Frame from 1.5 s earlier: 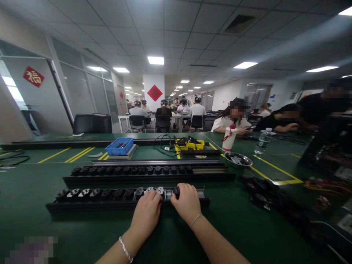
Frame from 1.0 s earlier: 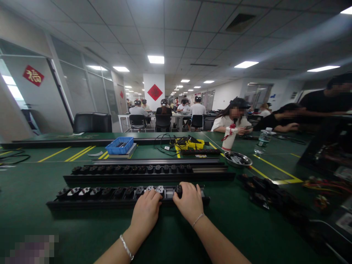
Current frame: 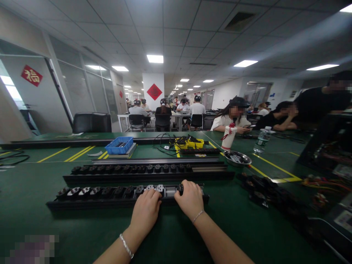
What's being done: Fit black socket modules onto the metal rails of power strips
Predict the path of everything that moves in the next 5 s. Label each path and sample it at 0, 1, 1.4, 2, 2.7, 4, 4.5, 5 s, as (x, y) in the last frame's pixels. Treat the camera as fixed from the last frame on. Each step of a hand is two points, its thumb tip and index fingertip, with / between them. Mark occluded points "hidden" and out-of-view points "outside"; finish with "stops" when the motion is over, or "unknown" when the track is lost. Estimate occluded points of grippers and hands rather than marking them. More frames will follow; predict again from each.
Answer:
black socket module: (180, 188) (183, 188) (185, 188) (185, 188) (189, 187) (194, 187) (196, 185) (196, 185)
right hand: (180, 191)/(181, 190) (182, 191)/(182, 182) (183, 191)/(188, 181) (183, 191)/(188, 181) (187, 191)/(193, 180) (193, 191)/(193, 185) (193, 190)/(196, 180) (194, 191)/(195, 180)

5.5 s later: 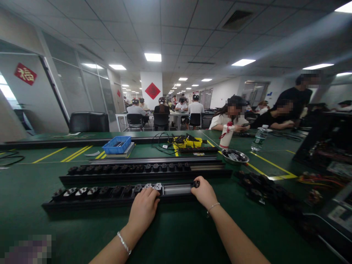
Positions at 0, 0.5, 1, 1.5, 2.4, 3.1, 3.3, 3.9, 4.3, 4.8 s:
black socket module: (196, 184) (197, 183) (199, 183) (202, 183) (209, 182) (229, 181) (236, 182) hidden hidden hidden
right hand: (196, 189)/(194, 183) (197, 189)/(196, 182) (198, 189)/(197, 180) (200, 189)/(198, 180) (206, 187)/(206, 180) (222, 181)/(222, 180) (230, 182)/(234, 179) (211, 179)/(212, 169) (181, 191)/(176, 188) (182, 190)/(177, 189)

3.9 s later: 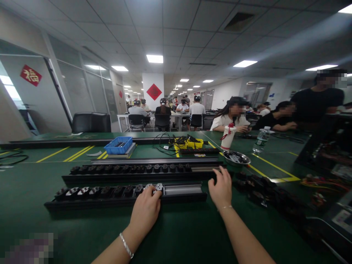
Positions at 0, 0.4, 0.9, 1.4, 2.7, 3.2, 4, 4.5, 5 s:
black socket module: (159, 188) (160, 187) (162, 187) (163, 188) (167, 188) (169, 188) (171, 188) (173, 188) (176, 188)
left hand: (157, 199)/(161, 196) (156, 199)/(161, 195) (156, 198)/(161, 195) (157, 197)/(162, 194) (159, 203)/(165, 196) (160, 205)/(166, 195) (162, 210)/(169, 195) (164, 212)/(170, 195) (164, 213)/(172, 195)
right hand: (212, 180)/(213, 171) (182, 192)/(177, 189) (183, 191)/(178, 190) (183, 191)/(178, 190) (183, 191)/(178, 191) (183, 192)/(177, 189) (181, 194)/(177, 189) (181, 194)/(178, 188) (176, 192)/(177, 182)

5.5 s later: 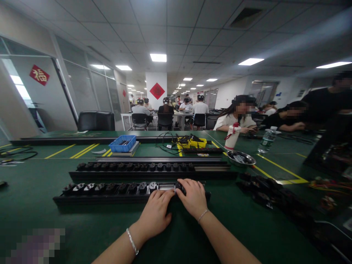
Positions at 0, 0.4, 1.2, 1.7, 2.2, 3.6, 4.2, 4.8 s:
black socket module: (180, 187) (180, 186) (181, 186) (183, 186) (185, 186) (189, 185) (191, 185) (193, 185)
right hand: (178, 189)/(178, 181) (178, 188)/(179, 182) (180, 188)/(180, 182) (180, 187)/(182, 183) (182, 187)/(183, 185) (188, 187)/(191, 180) (188, 187)/(194, 180) (191, 187)/(194, 181)

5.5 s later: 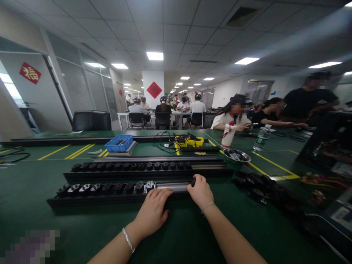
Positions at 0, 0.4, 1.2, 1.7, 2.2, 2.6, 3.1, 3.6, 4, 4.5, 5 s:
black socket module: (193, 182) (193, 182) (200, 181) (201, 181) (202, 181) (204, 181) (205, 181) (223, 179) (234, 182) hidden hidden
left hand: (163, 211)/(173, 193) (163, 211)/(173, 193) (164, 211)/(173, 193) (164, 211)/(173, 193) (163, 211)/(173, 193) (163, 213)/(172, 194) (163, 212)/(172, 194) (163, 212)/(172, 194) (162, 211)/(172, 194) (162, 210)/(173, 195) (155, 192)/(156, 179)
right hand: (192, 184)/(193, 179) (192, 184)/(194, 182) (196, 183)/(198, 178) (197, 184)/(199, 178) (199, 185)/(200, 178) (201, 185)/(200, 178) (202, 185)/(200, 179) (218, 179)/(220, 176) (230, 183)/(233, 178) (227, 182)/(228, 174) (199, 184)/(195, 179)

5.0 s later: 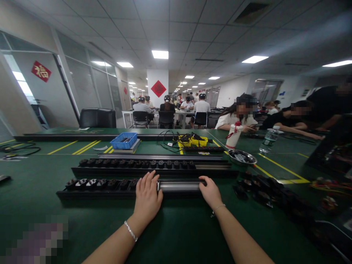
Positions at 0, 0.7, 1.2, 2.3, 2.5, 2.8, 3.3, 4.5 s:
black socket module: hidden hidden (158, 183) (161, 183) (161, 183) (163, 183) (163, 183) (166, 184)
left hand: (159, 189)/(160, 177) (162, 190)/(159, 176) (165, 195)/(165, 180) (162, 198)/(165, 181) stops

